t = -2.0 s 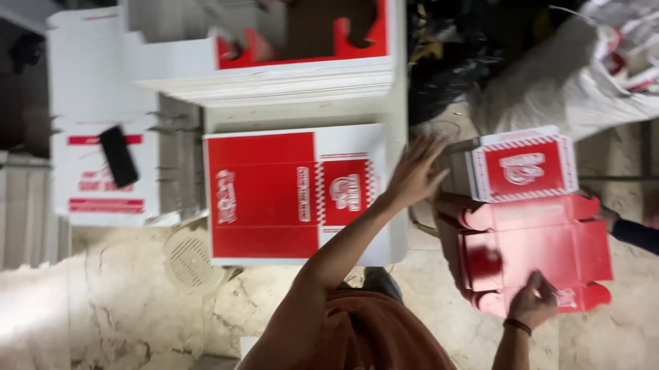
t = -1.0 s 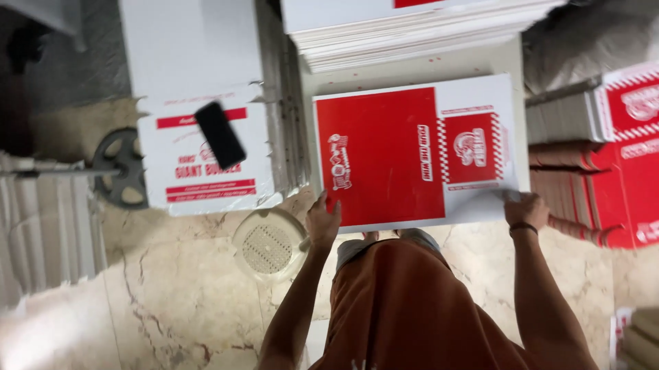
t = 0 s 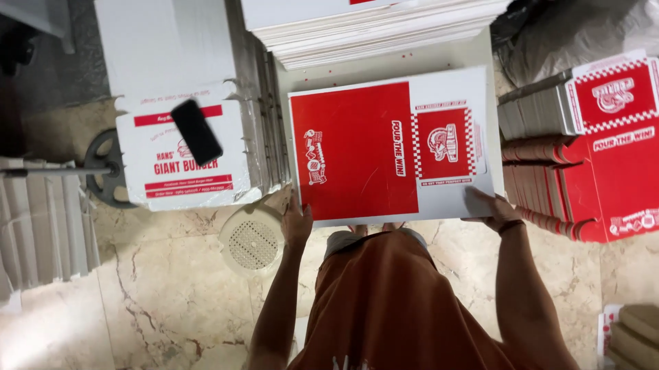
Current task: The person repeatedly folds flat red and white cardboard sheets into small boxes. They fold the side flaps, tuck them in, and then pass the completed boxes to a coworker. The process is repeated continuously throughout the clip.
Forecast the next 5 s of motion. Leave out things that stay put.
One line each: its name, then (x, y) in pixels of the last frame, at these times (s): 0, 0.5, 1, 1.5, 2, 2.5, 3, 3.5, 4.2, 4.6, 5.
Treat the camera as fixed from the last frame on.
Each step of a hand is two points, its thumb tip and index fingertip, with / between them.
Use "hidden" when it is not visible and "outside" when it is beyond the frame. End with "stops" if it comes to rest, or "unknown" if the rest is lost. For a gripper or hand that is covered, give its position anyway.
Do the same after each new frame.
red and white printed box sheets: (391, 150) (399, 174) (406, 172) (406, 166) (412, 161) (411, 162) (412, 169) (413, 168) (407, 156) (410, 168) (413, 165)
left hand: (308, 206)/(295, 188) (309, 243)/(303, 219) (294, 225)/(290, 221) (218, 141)/(181, 142) (220, 148)/(186, 134) (272, 183)/(245, 170) (324, 239)/(306, 217) (470, 191)/(456, 142) (471, 181)/(452, 134) (441, 185)/(451, 144) (434, 194)/(454, 149)
right hand: (469, 187)/(469, 186) (476, 209)/(472, 209) (480, 205)/(473, 208) (477, 205)/(473, 212) (479, 204)/(477, 211) (484, 204)/(475, 209) (486, 205)/(482, 205) (482, 205)/(481, 208) (480, 214)/(479, 223) (495, 163)/(487, 178) (460, 109)/(469, 122)

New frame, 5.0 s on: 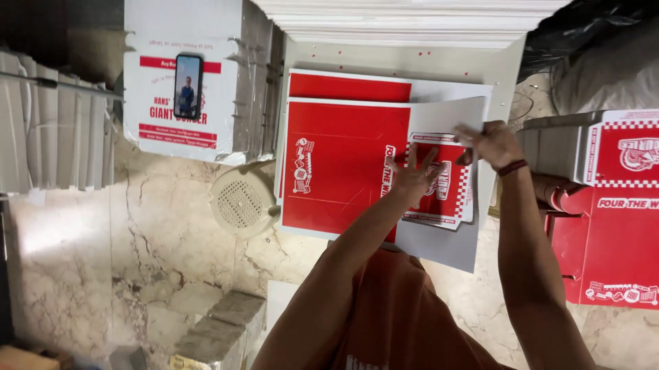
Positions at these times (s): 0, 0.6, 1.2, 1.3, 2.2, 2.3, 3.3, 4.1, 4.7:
red and white printed box sheets: (383, 173) (386, 174) (394, 168) (393, 167) (385, 179) (388, 180) (400, 177) (412, 170) (406, 171)
left hand: (410, 206)/(443, 166) (388, 213)/(421, 188) (399, 227)/(428, 195) (398, 226)/(430, 195) (390, 217)/(417, 188) (383, 232)/(406, 194) (330, 234)/(355, 205) (349, 218)/(375, 200) (331, 191)/(367, 165)
right hand: (454, 127)/(461, 143) (523, 238)/(513, 240) (423, 228)/(422, 225) (410, 225)/(404, 224) (404, 230)/(403, 237) (403, 230)/(402, 237) (347, 232)/(349, 232) (367, 242)/(368, 252) (354, 261)/(351, 251)

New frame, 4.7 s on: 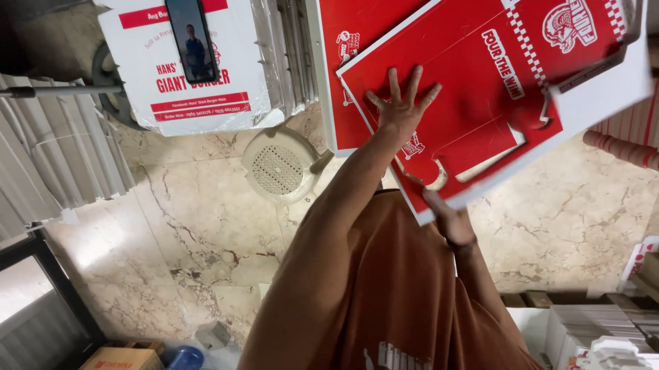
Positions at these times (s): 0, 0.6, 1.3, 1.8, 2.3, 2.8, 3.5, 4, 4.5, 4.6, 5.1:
red and white printed box sheets: (492, 77) (496, 75) (528, 149) (465, 81) (436, 82) (450, 91) (463, 87) (463, 85) (469, 82) stops
left hand: (397, 128)/(437, 84) (400, 78)/(384, 37) (396, 58)/(362, 9) (356, 113)/(329, 88) (530, 133)/(555, 78) (539, 136)/(563, 90) (537, 136)/(576, 90) (533, 117)/(582, 87) (552, 124)/(581, 89) (549, 123)/(577, 91) (455, 152)/(467, 98)
right hand: (442, 200)/(432, 190) (458, 163)/(446, 182) (650, 257)/(639, 224) (600, 16)/outside (567, 132)/(540, 149) (568, 139)/(552, 155) (571, 127)/(564, 137) (576, 120)/(561, 139) (582, 134)/(583, 130) (585, 126)/(587, 124) (467, 153)/(460, 154)

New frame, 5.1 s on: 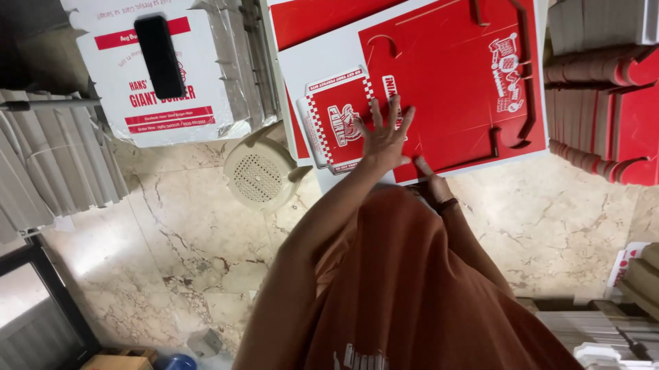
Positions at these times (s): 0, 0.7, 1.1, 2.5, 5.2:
left hand: (406, 162)/(413, 111) (399, 152)/(422, 103) (403, 154)/(424, 104) (359, 192)/(358, 167) outside
right hand: (411, 163)/(410, 164) (414, 158)/(410, 176) (412, 153)/(414, 170) (518, 109)/(530, 107) outside

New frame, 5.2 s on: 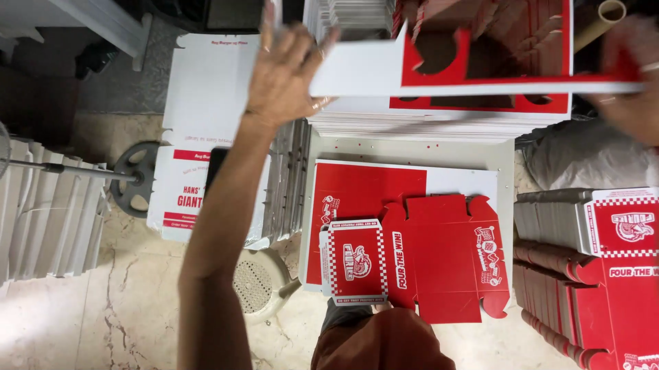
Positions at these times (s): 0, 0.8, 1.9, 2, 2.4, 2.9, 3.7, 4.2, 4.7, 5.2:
red and white printed box sheets: (412, 259) (412, 259) (413, 266) (418, 275) (540, 301) outside (644, 277) (639, 273) (633, 283) (633, 283)
red and white printed box sheets: (396, 185) (396, 185) (396, 185) (396, 185) (396, 185) (396, 185) (396, 185) (396, 185) (396, 185) (406, 231)
red and white cardboard offcut frame: (463, 51) (444, 48) hidden hidden (441, 67) stops
left hand: (347, 99)/(340, 24) (326, 112)/(349, 66) (326, 272)/(324, 248) (332, 276)/(329, 251) (447, 265)/(447, 237) (608, 215)/(613, 200) (608, 202)/(578, 171) (589, 206)/(589, 210) (596, 208)/(581, 174) (310, 265)/(304, 260)
right hand: (568, 81)/(609, 66) (524, 119)/(524, 73) (497, 270)/(497, 271) (499, 287)/(505, 284) (640, 366)/(641, 363) outside outside outside outside (488, 282)/(488, 289)

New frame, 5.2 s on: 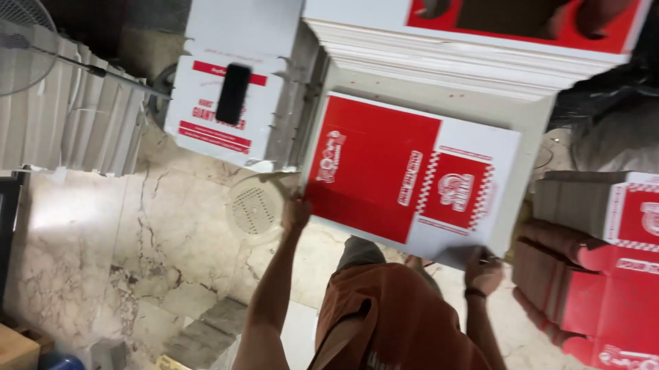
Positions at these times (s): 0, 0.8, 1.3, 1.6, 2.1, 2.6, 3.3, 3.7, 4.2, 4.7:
red and white printed box sheets: (406, 179) (398, 173) (394, 173) (392, 180) (384, 203) (412, 183) (395, 166) (396, 190) stops
left hand: (309, 196)/(304, 191) (323, 207)/(313, 186) (305, 196)/(305, 181) (302, 194)/(299, 180) (294, 223)/(300, 227) (222, 137)/(245, 153) (254, 181)/(266, 170) (302, 221)/(295, 202) (442, 235)/(462, 208) (450, 220)/(470, 211)
right hand: (480, 247)/(478, 255) (474, 244)/(487, 245) (460, 235)/(462, 237) (445, 244)/(452, 250) (455, 265)/(454, 273) (610, 209)/(571, 210) (534, 279)/(545, 265) (459, 271)/(466, 267) (453, 265)/(458, 255) (499, 214)/(483, 227)

